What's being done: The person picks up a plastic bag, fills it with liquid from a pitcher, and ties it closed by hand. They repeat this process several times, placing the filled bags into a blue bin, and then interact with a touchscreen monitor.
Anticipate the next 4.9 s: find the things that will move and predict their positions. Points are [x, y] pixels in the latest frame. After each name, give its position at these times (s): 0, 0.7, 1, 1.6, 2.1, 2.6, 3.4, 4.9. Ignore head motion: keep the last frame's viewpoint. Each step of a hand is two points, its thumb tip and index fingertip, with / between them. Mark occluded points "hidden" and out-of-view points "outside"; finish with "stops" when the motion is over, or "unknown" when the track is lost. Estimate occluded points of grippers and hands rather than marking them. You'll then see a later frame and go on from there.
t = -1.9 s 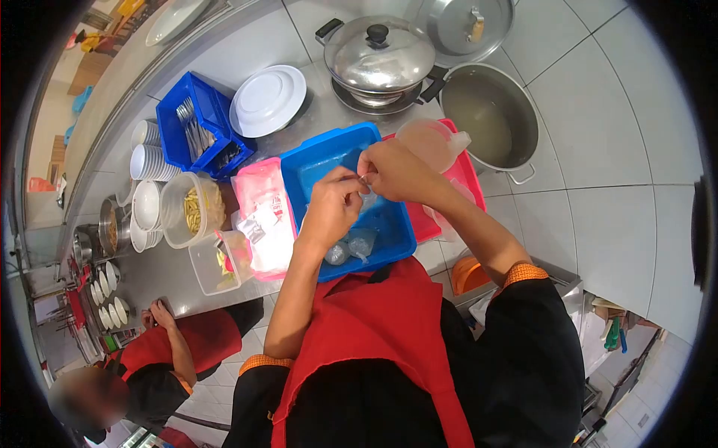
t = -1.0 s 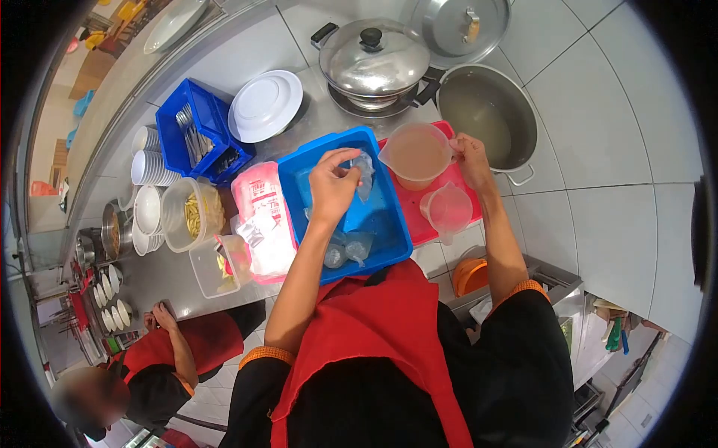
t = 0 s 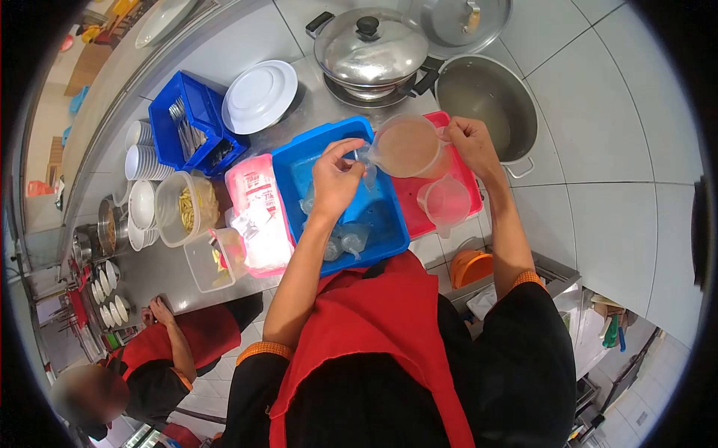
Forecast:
small clear plastic bag: [366, 168] [365, 169] [365, 169] [365, 170] [354, 173] [343, 197] [343, 217] [348, 223]
right hand: [446, 127]/[443, 139] [439, 127]/[452, 140] [440, 129]/[454, 140] [438, 127]/[450, 144] [454, 133]/[453, 147] [419, 143]/[418, 121] [347, 211]/[351, 207] [361, 213]/[359, 205]

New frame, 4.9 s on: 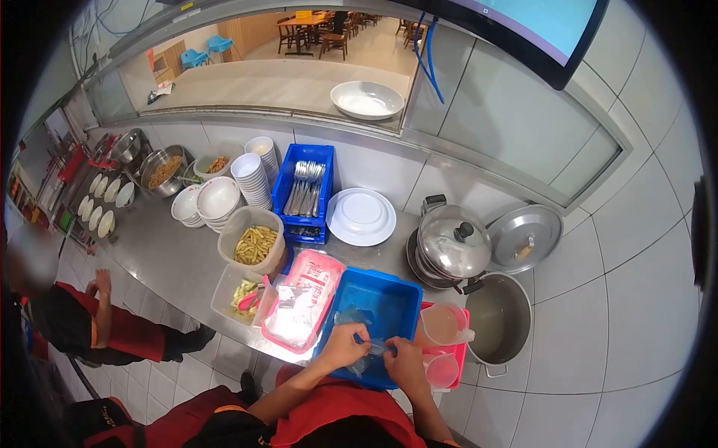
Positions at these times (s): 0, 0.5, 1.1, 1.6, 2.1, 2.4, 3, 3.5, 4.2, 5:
small clear plastic bag: [376, 349] [373, 349] [371, 348] [372, 339] [376, 267] [371, 239] [329, 237] [346, 253] [358, 265] [336, 364]
left hand: [368, 344]/[365, 343] [366, 345]/[364, 346] [367, 356]/[378, 333] [381, 345]/[395, 326] [399, 264]/[397, 242] [381, 225]/[378, 215] [337, 202]/[337, 193] [360, 224]/[351, 218] [369, 248]/[373, 243] [344, 359]/[338, 346]
right hand: [389, 349]/[389, 343] [380, 355]/[377, 347] [380, 352]/[378, 345] [384, 340]/[373, 334] [397, 235]/[392, 227] [406, 187]/[403, 181] [354, 206]/[325, 181] [396, 202]/[396, 198] [388, 271]/[383, 265] [358, 355]/[359, 350]

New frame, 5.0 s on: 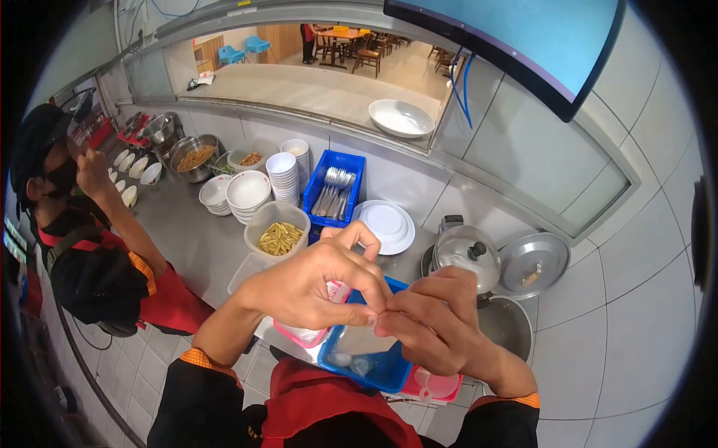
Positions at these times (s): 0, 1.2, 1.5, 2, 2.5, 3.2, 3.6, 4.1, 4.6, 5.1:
small clear plastic bag: [366, 334] [361, 338] [354, 328] [356, 332] [351, 333] [357, 338] [365, 323] [349, 321] [372, 341] [370, 329]
left hand: [372, 330]/[369, 318] [357, 338]/[357, 333] [352, 333]/[357, 326] [357, 330]/[358, 323] [355, 336]/[356, 333] [357, 332]/[359, 324] [364, 330]/[364, 324] [346, 329]/[346, 331] [360, 340]/[364, 336] [378, 349]/[375, 344]
right hand: [386, 327]/[390, 320] [363, 330]/[367, 331] [363, 329]/[371, 313] [363, 328]/[363, 315] [359, 334]/[357, 319] [365, 329]/[368, 324] [371, 324]/[380, 325] [362, 337]/[371, 326] [377, 335]/[382, 339] [383, 330]/[391, 341]

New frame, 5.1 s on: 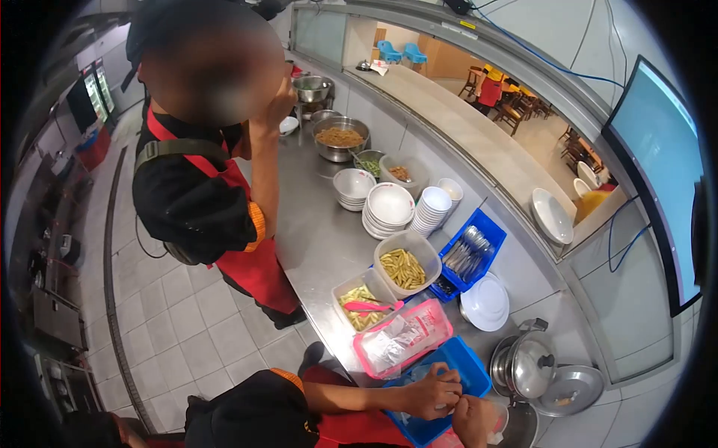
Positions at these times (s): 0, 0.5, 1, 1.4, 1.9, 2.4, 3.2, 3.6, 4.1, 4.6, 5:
small clear plastic bag: [476, 392] [465, 380] [453, 396] [441, 388] [473, 368] [445, 388] [430, 370] stops
small clear plastic bag: hidden hidden hidden hidden hidden [415, 343] [404, 333] [397, 344] [435, 335] [454, 326] [472, 350]
left hand: [450, 413]/[451, 408] [452, 390]/[451, 389] [442, 401]/[437, 397] [430, 401]/[426, 394] [450, 381]/[460, 360] [389, 357]/[401, 348] [308, 366]/[321, 364] [338, 366]/[356, 348] [443, 331]/[441, 332] [444, 309]/[447, 306] [461, 355]/[461, 342]
right hand: [464, 399]/[462, 410] [460, 391]/[448, 398] [456, 400]/[450, 404] [450, 402]/[445, 402] [473, 390]/[464, 397] [439, 399]/[432, 407] [393, 354]/[395, 337] [395, 377]/[393, 368] [429, 350]/[439, 339] [472, 368]/[467, 364] [469, 381]/[472, 382]

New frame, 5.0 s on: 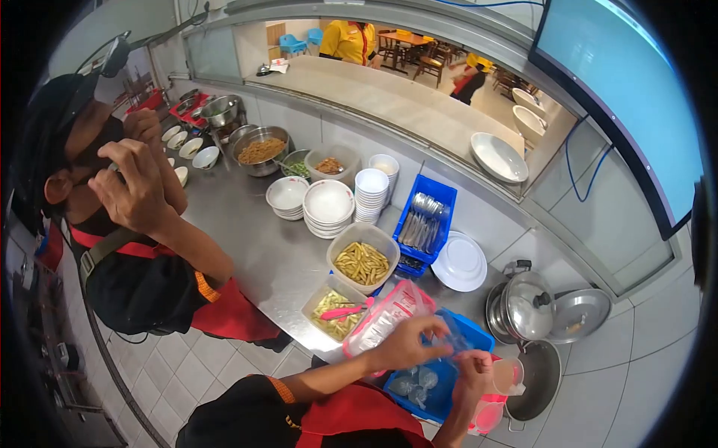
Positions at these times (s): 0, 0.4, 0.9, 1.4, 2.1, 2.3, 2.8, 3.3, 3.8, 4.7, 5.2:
small clear plastic bag: [452, 335] [443, 342] [444, 358] [417, 345] [420, 350] [430, 345] [442, 357] [448, 366] [477, 382] [493, 360] [492, 367]
left hand: [444, 340]/[440, 326] [435, 349]/[432, 357] [431, 361]/[426, 370] [406, 329]/[405, 341] [412, 335]/[412, 348] [422, 364]/[411, 367] [430, 364]/[423, 359] [430, 363]/[430, 353] [448, 369]/[455, 374] [472, 355]/[482, 351] [471, 362]/[481, 358]
right hand: [465, 356]/[468, 355] [434, 366]/[441, 369] [446, 369]/[457, 353] [475, 318]/[477, 302] [421, 349]/[424, 344] [434, 352]/[438, 347] [451, 362]/[456, 351] [447, 371]/[461, 367] [468, 386]/[474, 378] [517, 382]/[513, 391] [518, 382]/[516, 393]

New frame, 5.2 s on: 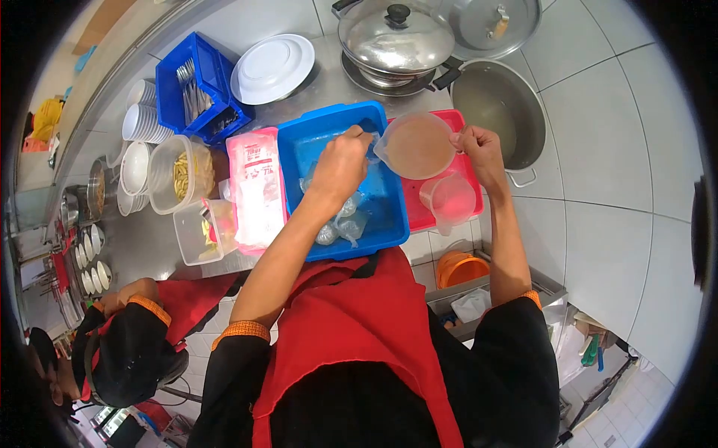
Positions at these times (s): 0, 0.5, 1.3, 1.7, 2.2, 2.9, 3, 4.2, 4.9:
small clear plastic bag: [371, 149] [366, 156] [366, 162] [364, 162] [364, 163] [365, 161] [365, 161] [363, 154] [342, 166]
left hand: [356, 155]/[367, 140] [362, 163]/[369, 144] [356, 168]/[363, 147] [354, 167]/[360, 147] [354, 167]/[358, 147] [352, 164]/[358, 144] [353, 163]/[359, 144] [352, 157]/[359, 137] [335, 164]/[345, 146]
right hand: [454, 136]/[465, 153] [447, 138]/[456, 151] [442, 138]/[451, 145] [442, 136]/[449, 143] [442, 136]/[450, 140] [437, 133]/[451, 141] [437, 133]/[450, 139] [475, 130]/[469, 139] [357, 154]/[352, 133]

